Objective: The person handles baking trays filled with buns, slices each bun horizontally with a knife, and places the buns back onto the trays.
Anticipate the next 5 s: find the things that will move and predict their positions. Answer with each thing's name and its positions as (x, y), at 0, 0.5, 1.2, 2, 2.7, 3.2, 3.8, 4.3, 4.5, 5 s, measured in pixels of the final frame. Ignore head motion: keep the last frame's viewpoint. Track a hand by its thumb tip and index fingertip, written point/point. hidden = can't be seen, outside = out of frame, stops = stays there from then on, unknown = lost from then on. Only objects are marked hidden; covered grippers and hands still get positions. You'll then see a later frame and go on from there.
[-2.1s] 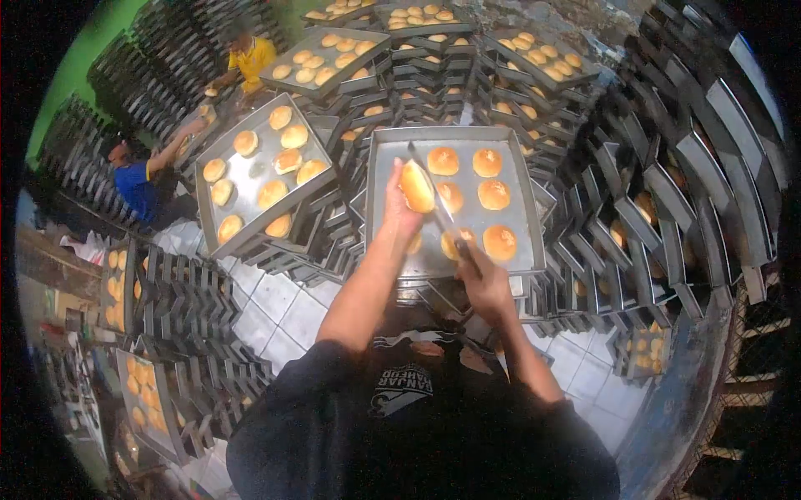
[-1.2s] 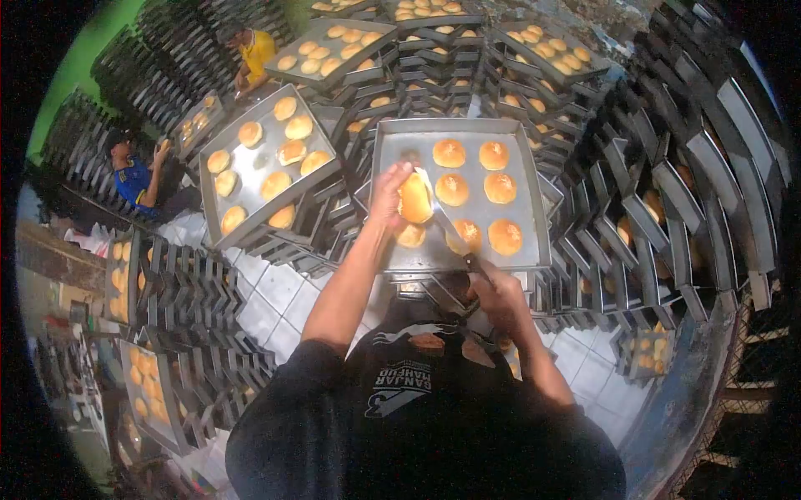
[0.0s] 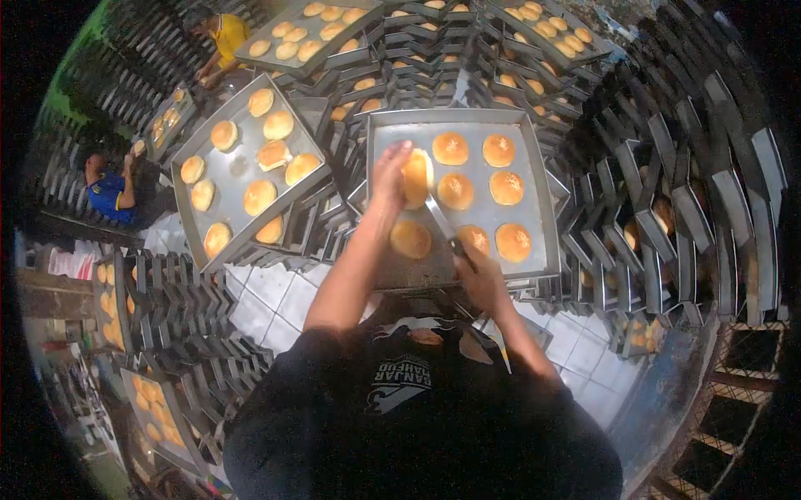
long knife with dark handle: (437, 214) (481, 235) (472, 229) (486, 257) (479, 258) (467, 257) (454, 238) (488, 269) (493, 242) (494, 242)
round golden bun: (416, 177) (390, 153) stops
round golden bun: (410, 191) (410, 191) (421, 192) (442, 215) (448, 233) (432, 220) (438, 198) (391, 158) (387, 167) (398, 165)
left hand: (406, 142)/(413, 144) (400, 160)/(388, 155) (395, 173)/(414, 169) (429, 183)/(440, 183) (445, 203)/(453, 195) (431, 195)/(439, 181) (424, 170)/(439, 176) (356, 143)/(390, 138) (358, 139)/(398, 148) (367, 133)/(405, 146)
right hand: (457, 260)/(455, 242) (495, 294)/(494, 278) (489, 290)/(484, 267) (504, 309)/(502, 289) (497, 297)/(494, 281) (495, 307)/(490, 290) (470, 278)/(468, 263) (510, 319)/(507, 307) (517, 316)/(511, 303) (516, 307)/(509, 289)

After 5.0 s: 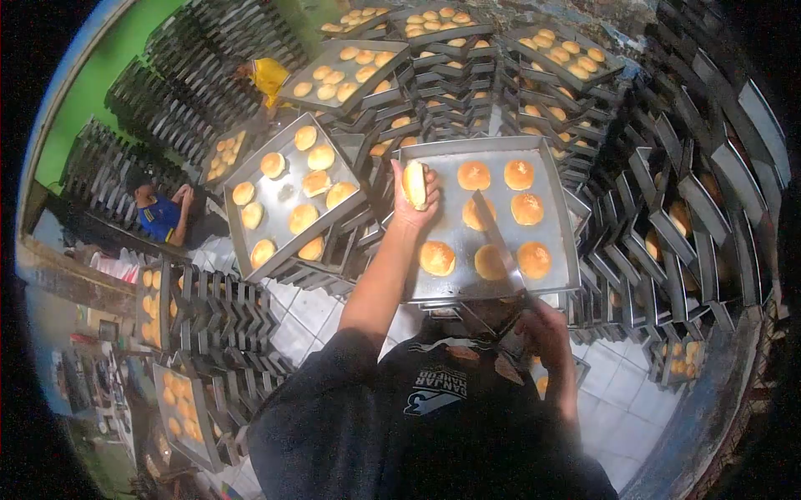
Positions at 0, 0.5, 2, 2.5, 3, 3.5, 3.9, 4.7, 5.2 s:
long knife with dark handle: (503, 250) (545, 262) (501, 240) (498, 248) (507, 234) (503, 255) (501, 264) (487, 257) (487, 270)
round golden bun: (414, 184) (446, 199) stops
round golden bun: (492, 261) (492, 261) (490, 235) (472, 216) (488, 227) (476, 228) (472, 233) (469, 233) (465, 232)
left hand: (390, 159)/(421, 169) (490, 242)/(482, 234) (473, 204)/(491, 207) (451, 190)/(472, 192) (474, 199)/(484, 200) (466, 198)/(473, 199) (466, 204)/(470, 203) (452, 205)/(465, 204) (444, 204)/(465, 204)
right hand: (526, 312)/(520, 295) (549, 315)/(545, 306) (514, 309)/(519, 285) (513, 314)/(516, 291) (527, 302)/(529, 281) (526, 317)/(527, 295) (523, 324)/(524, 302) (505, 310)/(508, 286) (505, 322)/(508, 300)

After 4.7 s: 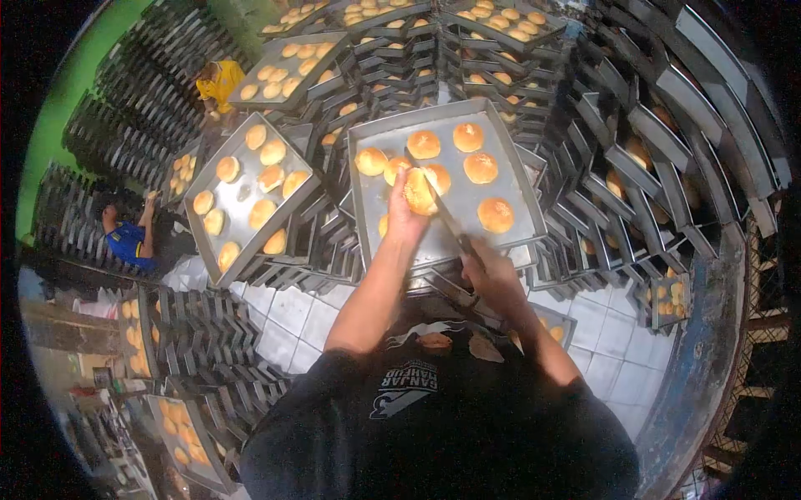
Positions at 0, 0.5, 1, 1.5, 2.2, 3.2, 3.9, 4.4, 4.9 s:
long knife with dark handle: (442, 210) (444, 224) (450, 226) (469, 262) hidden (478, 181) (480, 196) (484, 182) (474, 204)
round golden bun: (421, 191) (416, 191) (433, 197) (435, 208) (452, 229) stops
round golden bun: (496, 215) (496, 215) (496, 215) (496, 215) (508, 224) (462, 187) (462, 198) (471, 190) (451, 177)
left hand: (400, 169)/(414, 167) (392, 168)/(414, 167) (403, 181)/(427, 178) (407, 187)/(426, 187) (512, 229)/(505, 215) (439, 160)/(452, 161) (440, 171)/(451, 171) (443, 165)/(459, 164) (426, 157)/(440, 157)
right hand: (470, 260)/(468, 236) (473, 273)/(471, 251) (474, 271)/(474, 252) (515, 317)/(514, 306) (546, 283)/(545, 278) (503, 234)/(505, 214) (501, 251)/(502, 233) (497, 235)/(495, 219) (493, 254)/(498, 230)

